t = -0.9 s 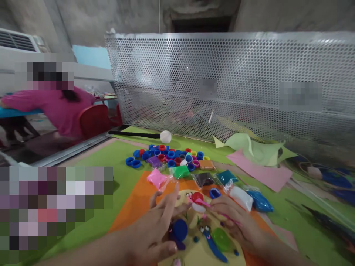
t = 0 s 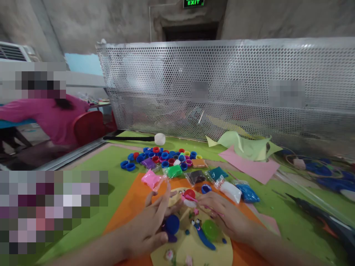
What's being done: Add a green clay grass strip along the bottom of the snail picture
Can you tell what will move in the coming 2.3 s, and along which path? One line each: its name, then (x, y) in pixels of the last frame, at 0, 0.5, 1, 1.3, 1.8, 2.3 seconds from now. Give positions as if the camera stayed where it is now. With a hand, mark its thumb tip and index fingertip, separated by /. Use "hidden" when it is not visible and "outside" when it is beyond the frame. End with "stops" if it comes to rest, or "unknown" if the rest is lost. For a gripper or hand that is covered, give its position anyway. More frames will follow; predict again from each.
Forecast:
pink sculpting tool: (201, 203) (199, 186) (196, 187) (195, 185) (202, 178) (197, 178)
bag of pink clay: (151, 180) (151, 180) (151, 180) (151, 180) (147, 172) (149, 164)
left hand: (170, 245)/(170, 187) (167, 238)/(176, 190) (175, 246)/(178, 189) (175, 242)/(178, 188) (156, 195)/(160, 191) (157, 197)/(161, 180)
right hand: (210, 212)/(197, 206) (203, 207)/(197, 198) (199, 208)/(195, 197) (197, 207)/(193, 196) (200, 197)/(198, 187) (200, 197)/(195, 187)

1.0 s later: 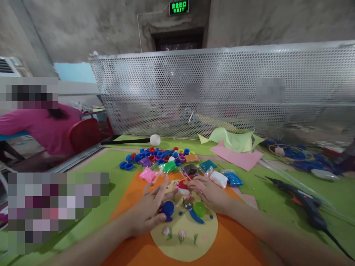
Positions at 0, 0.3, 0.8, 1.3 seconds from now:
pink sculpting tool: (189, 178) (188, 177) (195, 171) (190, 171)
bag of pink clay: (148, 175) (148, 175) (145, 169) (147, 162)
left hand: (170, 221)/(172, 180) (170, 218)/(172, 178) (154, 188)/(158, 185) (155, 190)/(158, 176)
right hand: (192, 194)/(188, 187) (190, 194)/(187, 186) (193, 186)/(191, 178) (193, 187)/(189, 179)

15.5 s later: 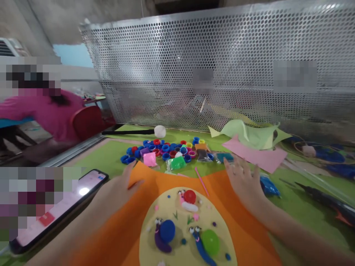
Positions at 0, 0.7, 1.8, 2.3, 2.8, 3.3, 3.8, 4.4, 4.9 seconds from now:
bag of green clay: (177, 163) (177, 163) (177, 163) (177, 163) (175, 162) (162, 181) (157, 193) (158, 188) (168, 195)
left hand: (139, 174)/(133, 162) (141, 237)/(143, 198) (148, 231)/(151, 217) (163, 184)/(162, 197) (156, 179)/(156, 190) (156, 177)/(157, 182) (166, 200)/(160, 209) (163, 202)/(150, 215) (160, 200)/(156, 211)
right hand: (234, 173)/(227, 161) (229, 174)/(227, 165) (228, 168)/(228, 159) (227, 166)/(228, 156) (178, 162)/(178, 154) (171, 185)/(171, 175) (172, 207)/(167, 187) (177, 198)/(183, 215) (175, 205)/(169, 186)

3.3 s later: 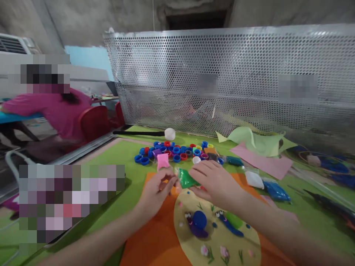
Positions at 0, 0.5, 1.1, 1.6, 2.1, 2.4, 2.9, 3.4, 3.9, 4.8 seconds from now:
bag of green clay: (187, 179) (190, 188) (194, 183) (201, 190) (202, 190) (201, 191) (201, 200) (202, 193) (195, 199) (210, 186)
left hand: (178, 176)/(177, 181) (192, 197)/(186, 205) (194, 198)/(179, 210) (188, 197)/(183, 207) (182, 194)/(185, 195) (185, 199)/(188, 194) (189, 210)/(189, 209) (183, 197)/(186, 197) (184, 207)/(189, 208) (178, 187)/(181, 176)
right hand: (190, 185)/(191, 176) (196, 205)/(192, 185) (205, 195)/(212, 211) (199, 203)/(195, 184) (198, 204)/(198, 186) (198, 205)/(198, 187) (203, 214)/(200, 208) (195, 206)/(193, 187) (192, 215)/(189, 190) (202, 192)/(198, 184)

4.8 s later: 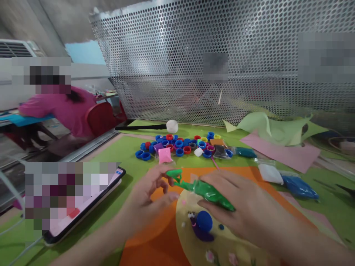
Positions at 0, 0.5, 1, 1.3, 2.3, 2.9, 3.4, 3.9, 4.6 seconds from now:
bag of green clay: (211, 193) (200, 195) (200, 198) (219, 170) (194, 198) (195, 198) (199, 206) (203, 199) (201, 204)
small piece of green clay: (175, 176) (178, 194) (186, 198) (165, 175) (177, 199) (176, 200) (181, 211) (149, 162) (178, 211)
left hand: (175, 188)/(179, 175) (183, 198)/(186, 194) (179, 193)/(185, 198) (167, 167)/(170, 170) (184, 202)/(188, 199) (184, 202)/(188, 198) (187, 206)/(192, 212) (159, 167)/(163, 164) (196, 225)/(181, 228)
right hand: (203, 195)/(199, 184) (198, 203)/(190, 184) (207, 197)/(204, 197) (214, 171)/(211, 160) (203, 197)/(188, 188) (200, 201)/(186, 193) (191, 216)/(190, 205) (195, 202)/(193, 192) (193, 216)/(190, 200)

